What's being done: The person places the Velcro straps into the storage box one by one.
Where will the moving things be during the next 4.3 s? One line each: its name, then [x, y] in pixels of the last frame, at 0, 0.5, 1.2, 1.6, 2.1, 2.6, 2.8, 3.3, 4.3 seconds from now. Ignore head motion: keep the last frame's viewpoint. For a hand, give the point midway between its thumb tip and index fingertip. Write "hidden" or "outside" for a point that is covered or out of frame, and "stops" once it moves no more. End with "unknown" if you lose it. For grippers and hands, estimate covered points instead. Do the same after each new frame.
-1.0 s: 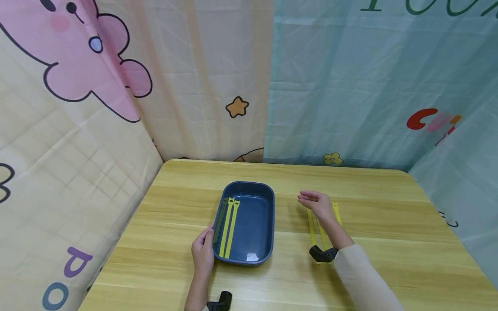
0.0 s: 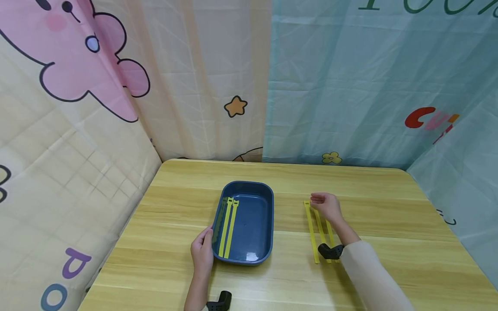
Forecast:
yellow Velcro strap: [312, 232] [312, 232] [311, 231] [310, 230] [312, 229] [313, 225] [313, 224] [312, 222] [312, 218]
right hand: [311, 199] [307, 200] [305, 203] [307, 202] [311, 198] [314, 193] [314, 192] [313, 190] [314, 187]

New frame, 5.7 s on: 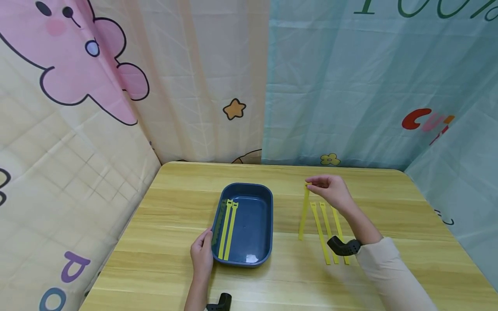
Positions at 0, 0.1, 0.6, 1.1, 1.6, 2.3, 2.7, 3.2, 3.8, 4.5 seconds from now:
yellow Velcro strap: [304, 211] [303, 210] [298, 206] [290, 201] [278, 199] [265, 208] [258, 214] [250, 220] [239, 229] [239, 229]
right hand: [305, 185] [304, 184] [299, 179] [292, 173] [282, 171] [267, 179] [260, 185] [252, 193] [241, 202] [242, 200]

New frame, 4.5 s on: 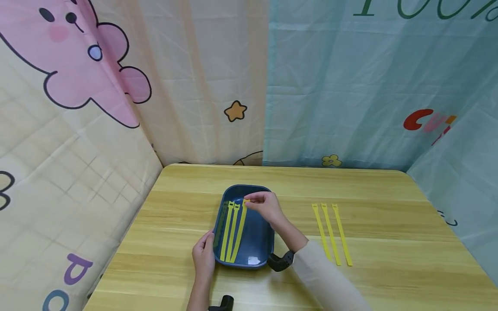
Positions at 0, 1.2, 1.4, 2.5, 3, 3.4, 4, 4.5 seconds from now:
right hand: [243, 202] [243, 201] [243, 202] [243, 204] [245, 202] [245, 197] [263, 191] [285, 192]

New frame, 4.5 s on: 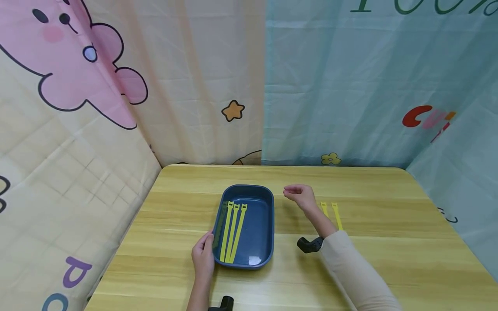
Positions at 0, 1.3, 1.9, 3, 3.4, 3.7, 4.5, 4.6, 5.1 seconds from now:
right hand: [283, 192] [314, 198] [316, 200] [313, 205] [313, 205] [313, 202] [318, 194] stops

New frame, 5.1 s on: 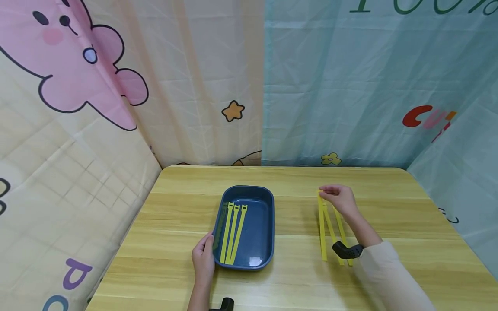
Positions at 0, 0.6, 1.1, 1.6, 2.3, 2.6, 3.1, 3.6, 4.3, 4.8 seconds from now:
yellow Velcro strap: [322, 225] [323, 225] [325, 225] [326, 216] [312, 205] [304, 201] [281, 208] [263, 219] [247, 232] [247, 232]
right hand: [320, 191] [322, 191] [326, 192] [327, 188] [317, 175] [310, 173] [288, 177] [268, 190] [251, 203] [251, 201]

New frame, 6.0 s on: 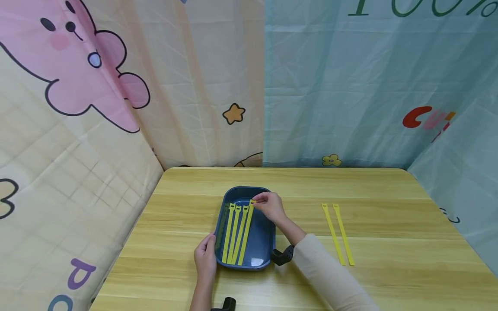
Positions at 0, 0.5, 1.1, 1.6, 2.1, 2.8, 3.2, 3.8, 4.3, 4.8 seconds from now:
right hand: [251, 204] [251, 204] [253, 203] [254, 201] [274, 198] [293, 200] [303, 200] [314, 199] [322, 199] [327, 198]

